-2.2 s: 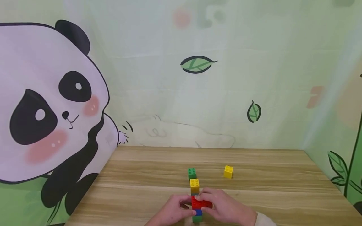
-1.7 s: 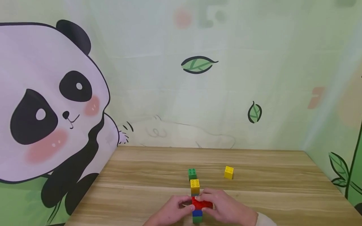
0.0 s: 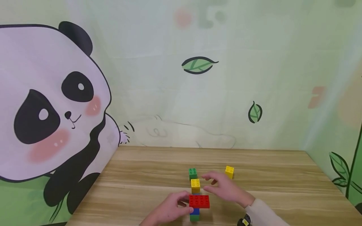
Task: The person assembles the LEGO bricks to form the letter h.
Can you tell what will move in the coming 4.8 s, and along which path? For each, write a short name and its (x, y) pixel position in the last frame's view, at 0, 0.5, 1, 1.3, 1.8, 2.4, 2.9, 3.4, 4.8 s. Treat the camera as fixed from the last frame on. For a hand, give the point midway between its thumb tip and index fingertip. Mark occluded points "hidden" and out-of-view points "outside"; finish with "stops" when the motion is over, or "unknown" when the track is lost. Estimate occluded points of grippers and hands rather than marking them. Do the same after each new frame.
flat red LEGO brick: (199, 202) (199, 201) (200, 201) (199, 201) (199, 201) (199, 201) (196, 197) (197, 194) (201, 195)
yellow and light blue LEGO stack: (196, 187) (195, 187) (195, 186) (196, 185) (205, 184) (213, 192) (215, 200) (212, 204) (211, 206)
left hand: (192, 197) (192, 195) (195, 196) (195, 196) (199, 196) (202, 196) (199, 191) (199, 188) (204, 188)
right hand: (197, 176) (193, 178) (191, 180) (192, 178) (200, 178) (207, 185) (209, 193) (206, 195) (204, 195)

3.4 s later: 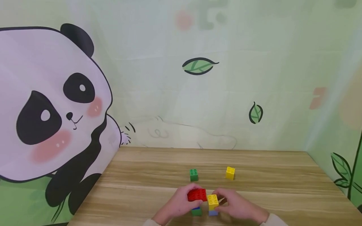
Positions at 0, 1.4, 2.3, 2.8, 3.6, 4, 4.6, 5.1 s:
left hand: (200, 189) (205, 189) (206, 190) (206, 191) (205, 190) (197, 191) (194, 193) (193, 194)
right hand: (207, 196) (205, 196) (206, 197) (206, 197) (206, 198) (214, 189) (221, 168) (221, 166)

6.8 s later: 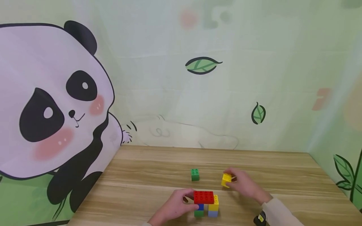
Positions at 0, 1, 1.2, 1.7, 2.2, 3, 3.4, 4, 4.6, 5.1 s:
yellow square LEGO brick: (227, 180) (217, 181) (215, 181) (207, 186) (201, 190) stops
right hand: (219, 174) (209, 174) (208, 174) (200, 180) (195, 184) (193, 186) stops

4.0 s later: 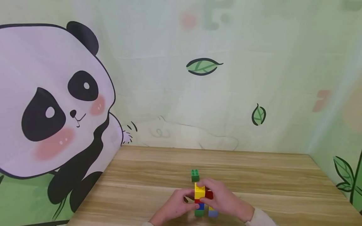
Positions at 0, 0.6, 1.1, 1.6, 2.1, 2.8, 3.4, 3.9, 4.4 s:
yellow and light blue LEGO stack: (213, 211) (213, 211) (213, 211) (213, 211) (213, 211) (213, 211) (212, 209) (211, 204) (211, 204)
right hand: (194, 187) (194, 187) (194, 187) (194, 187) (193, 186) (194, 186) (195, 180) (201, 167) (199, 167)

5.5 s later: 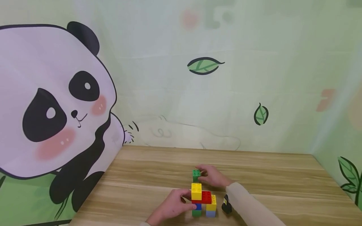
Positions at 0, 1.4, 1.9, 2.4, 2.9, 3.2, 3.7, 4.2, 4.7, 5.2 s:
green square LEGO brick: (197, 176) (211, 171) (210, 170) (208, 173) (203, 176) (200, 179) stops
left hand: (194, 194) (195, 189) (196, 188) (196, 186) stops
right hand: (193, 168) (206, 164) (205, 164) (203, 166) (198, 169) (195, 171) (194, 175) stops

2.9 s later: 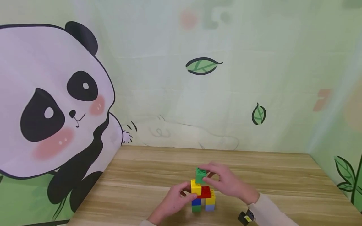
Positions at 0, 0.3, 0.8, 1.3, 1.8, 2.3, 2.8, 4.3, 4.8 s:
right hand: (196, 169) (194, 171) (192, 174) (192, 175) (191, 176) (191, 175) (191, 176) (193, 175) (198, 177)

